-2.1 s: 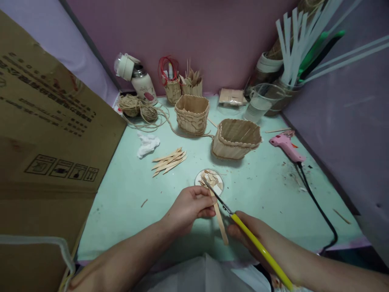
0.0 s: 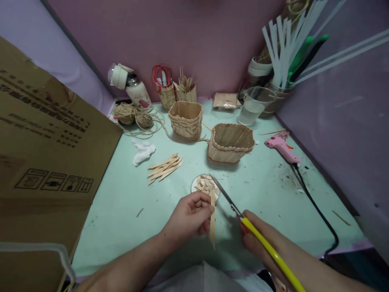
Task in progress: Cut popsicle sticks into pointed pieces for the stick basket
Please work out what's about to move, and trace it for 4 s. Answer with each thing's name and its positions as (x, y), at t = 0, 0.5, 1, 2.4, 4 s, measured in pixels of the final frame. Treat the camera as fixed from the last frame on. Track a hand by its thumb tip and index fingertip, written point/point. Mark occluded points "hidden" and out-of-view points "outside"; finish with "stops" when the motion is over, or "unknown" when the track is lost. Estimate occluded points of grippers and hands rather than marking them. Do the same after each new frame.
wooden popsicle stick: (213, 219) (210, 213) (210, 210) (211, 223) (157, 166)
left hand: (217, 206)/(213, 207) (213, 200)/(212, 206) (215, 202)/(220, 209) (216, 204)/(214, 213) (152, 150)/(155, 150)
right hand: (236, 230)/(245, 239) (235, 235)/(237, 246) (235, 230)/(240, 246) unknown

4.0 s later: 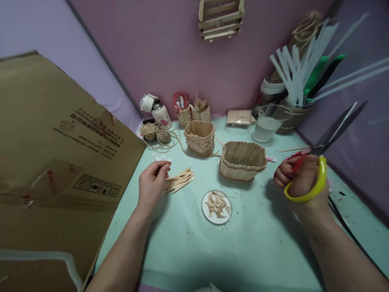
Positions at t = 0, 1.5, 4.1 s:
yellow and red handled scissors: hidden (293, 159) (248, 253)
small bunch of popsicle sticks: hidden (201, 123) (196, 133)
left hand: (168, 164)/(171, 164) (196, 112)/(199, 104) (228, 218)/(223, 224)

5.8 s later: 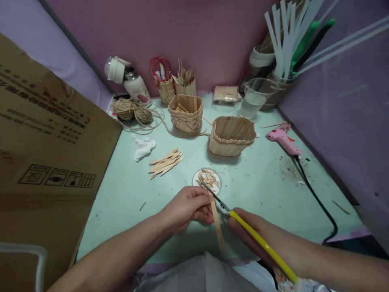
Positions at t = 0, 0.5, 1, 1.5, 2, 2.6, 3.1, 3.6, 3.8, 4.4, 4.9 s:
yellow and red handled scissors: (233, 214) (232, 215) (260, 192) (253, 195) (241, 214) (238, 214) (234, 212) (234, 213) (233, 213) (267, 165) (298, 122)
wooden popsicle stick: (216, 221) (217, 220) (220, 199) (226, 235) (214, 208) (216, 209) (215, 210) (215, 212) (217, 216) (195, 191) (155, 149)
left hand: (218, 198)/(214, 205) (219, 200)/(215, 207) (216, 191)/(206, 192) (236, 228)/(230, 226) (219, 194)/(213, 198) (221, 195)/(216, 199) (220, 196)/(213, 203) (219, 198)/(214, 203) (220, 201)/(215, 207) (201, 177)/(198, 182) (157, 149)/(163, 143)
right hand: (220, 225)/(237, 234) (221, 223)/(237, 233) (240, 206)/(248, 209) (234, 202)/(243, 201) (234, 224)/(242, 236) (233, 224)/(241, 238) (224, 216)/(237, 234) (221, 217)/(236, 232) (221, 217)/(237, 233) unknown

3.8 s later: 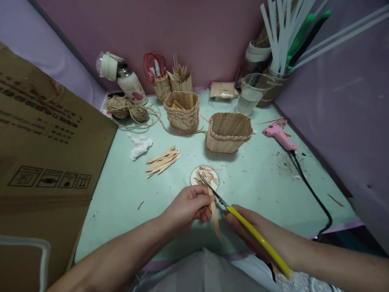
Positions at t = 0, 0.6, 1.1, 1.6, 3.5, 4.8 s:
yellow and red handled scissors: (230, 209) (264, 161) (294, 117) (288, 119) hidden hidden
wooden popsicle stick: (215, 213) (192, 188) (152, 148) hidden hidden hidden
wooden popsicle stick: hidden hidden hidden hidden (202, 193) (208, 208)
left hand: (218, 198)/(213, 204) (198, 175)/(196, 180) (153, 147)/(159, 142) (171, 101)/(169, 106) (206, 174)/(202, 183) (213, 189)/(208, 194)

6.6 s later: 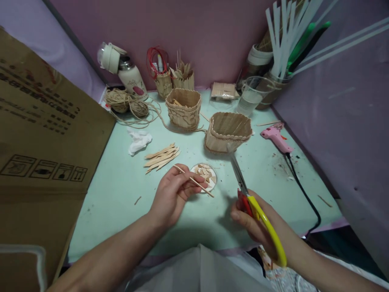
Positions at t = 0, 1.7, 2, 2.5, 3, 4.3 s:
yellow and red handled scissors: (249, 197) hidden (234, 214) (231, 212) (229, 211) (322, 114)
wooden popsicle stick: (194, 181) (211, 208) (211, 208) (210, 208) (209, 209) (160, 151)
left hand: (196, 174)/(190, 177) (217, 190)/(210, 197) (218, 192)/(210, 198) (216, 191)/(210, 198) (215, 192)/(211, 198) (169, 151)/(174, 151)

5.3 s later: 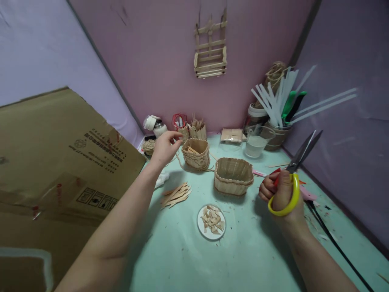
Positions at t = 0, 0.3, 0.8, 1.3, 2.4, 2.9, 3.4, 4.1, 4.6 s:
yellow and red handled scissors: (290, 174) (293, 174) (291, 174) (289, 173) (251, 251) (237, 258) (234, 261) (233, 260) hidden
wooden popsicle stick: hidden hidden hidden hidden (202, 231) (212, 248) (214, 256) (215, 258) (217, 260)
left hand: (181, 141)/(183, 138) (190, 145)/(192, 145) (194, 143)/(195, 143) (182, 141)/(178, 144) (207, 215)/(206, 211) (217, 227)/(212, 226) (218, 232)/(212, 232) stops
right hand: (283, 166)/(275, 182) (285, 167)/(276, 185) (280, 168)/(272, 183) (278, 167)/(272, 182) (247, 266)/(244, 257) (229, 276)/(232, 278) (226, 270)/(230, 280) (225, 270)/(238, 286) unknown

